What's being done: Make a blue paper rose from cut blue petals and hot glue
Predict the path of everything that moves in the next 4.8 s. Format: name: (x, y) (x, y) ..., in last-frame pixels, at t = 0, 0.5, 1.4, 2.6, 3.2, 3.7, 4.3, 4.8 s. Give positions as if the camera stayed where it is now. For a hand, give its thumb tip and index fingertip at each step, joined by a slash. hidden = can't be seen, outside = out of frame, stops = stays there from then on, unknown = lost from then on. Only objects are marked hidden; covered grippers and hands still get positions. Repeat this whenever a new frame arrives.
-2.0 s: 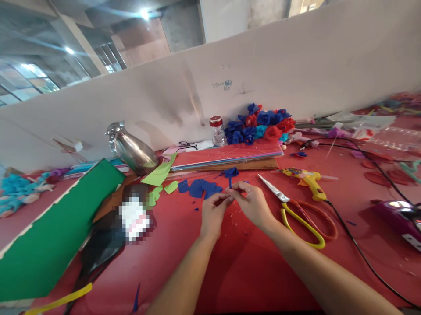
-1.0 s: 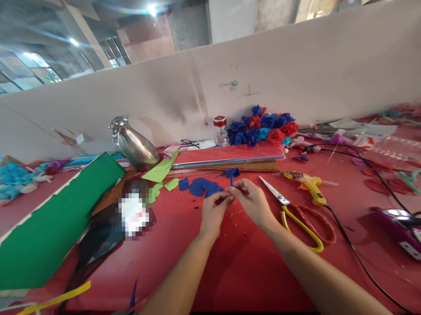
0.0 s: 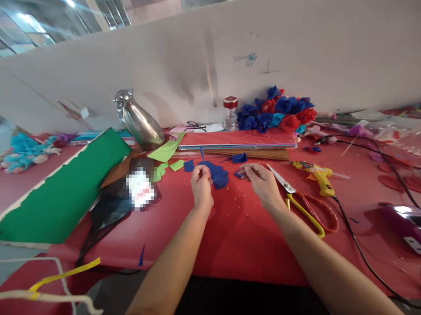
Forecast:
thin stick with rolled blue paper bud: (203, 158) (210, 160) (223, 163) hidden hidden hidden hidden hidden
blue paper petal: hidden (223, 181) (228, 179) (246, 198) stops
yellow hot glue gun: (320, 176) (320, 176) (320, 176) (340, 186) (286, 207) (283, 206) (284, 202) (273, 218)
left hand: (208, 167)/(210, 172) (220, 180)/(219, 181) (234, 177)/(232, 173) (243, 193)/(242, 194) stops
right hand: (245, 166)/(240, 170) (241, 177)/(237, 176) (234, 180)/(232, 181) (328, 180)/(324, 185) (277, 215)/(272, 215) (273, 213)/(271, 216) (274, 210)/(286, 226) (275, 222)/(280, 226)

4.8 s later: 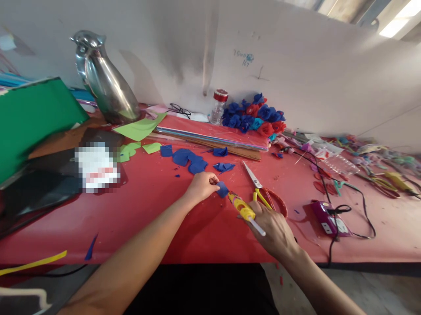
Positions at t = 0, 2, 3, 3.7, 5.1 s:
thin stick with rolled blue paper bud: hidden hidden (216, 151) (221, 157) (229, 157)
blue paper petal: (222, 190) (222, 188) (234, 157) (237, 155) (237, 155)
yellow hot glue gun: (243, 208) (285, 176) stops
left hand: (219, 187)/(219, 186) (216, 185)/(218, 180) (220, 158)/(213, 161) (224, 161)/(220, 166) (228, 163)/(225, 168)
right hand: (244, 212)/(248, 215) (224, 182)/(218, 183) (239, 153)/(235, 156) (242, 153)/(240, 154) (242, 152)/(239, 153)

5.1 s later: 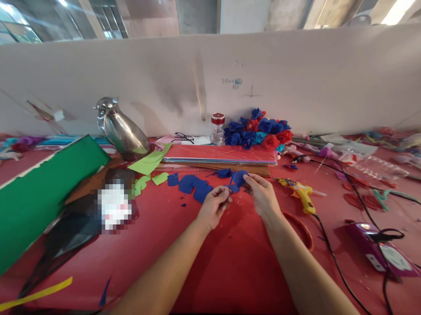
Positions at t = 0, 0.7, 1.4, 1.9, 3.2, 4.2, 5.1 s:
thin stick with rolled blue paper bud: (231, 183) (229, 184) (222, 184) (221, 183) (225, 183) (227, 188) (227, 188)
blue paper petal: (239, 179) (235, 182) (231, 184) (231, 183) (236, 182) (233, 185) (233, 184)
left hand: (231, 190)/(229, 194) (231, 192)/(228, 190) (224, 191)/(219, 199) (224, 189)/(220, 196) (226, 191)/(222, 193) (230, 192)/(226, 192) (230, 192)/(227, 192)
right hand: (243, 176)/(242, 176) (241, 177)/(236, 178) (238, 177)/(238, 181) (239, 177)/(238, 181) (241, 176)/(239, 178) (237, 179)/(233, 182) (236, 180)/(233, 181)

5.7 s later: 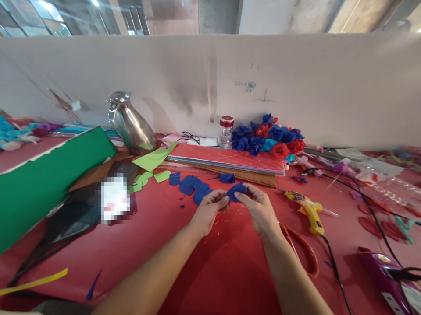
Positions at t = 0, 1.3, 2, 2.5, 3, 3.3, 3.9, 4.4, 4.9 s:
right hand: (235, 194)/(235, 190) (239, 189)/(233, 188) (235, 192)/(233, 189) (234, 193)/(231, 193) (234, 193)/(232, 192) (234, 194)/(232, 193) (234, 193)/(232, 197) stops

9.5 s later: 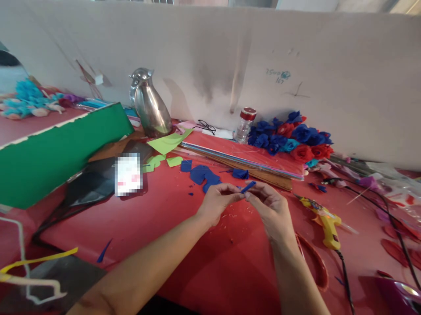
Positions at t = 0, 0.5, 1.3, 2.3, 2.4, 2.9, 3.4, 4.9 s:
thin stick with rolled blue paper bud: (247, 188) (243, 182) (242, 184) (249, 184) (248, 185) (248, 184) (244, 182) (235, 172)
blue paper petal: (249, 186) (244, 180) (243, 182) (250, 182) (250, 183) (250, 182) (244, 179) (236, 169)
left hand: (248, 196)/(240, 194) (245, 192)/(240, 192) (242, 193)/(234, 193) (243, 197)/(242, 197) (243, 197)/(242, 197) (243, 196)/(243, 197) (244, 196)/(240, 197) (234, 182)/(238, 187)
right hand: (246, 194)/(246, 186) (254, 189)/(255, 183) (241, 191)/(239, 188) (246, 188)/(243, 189) (247, 189)/(243, 190) (246, 189)/(242, 190) (256, 185)/(248, 183) (267, 183)/(261, 182)

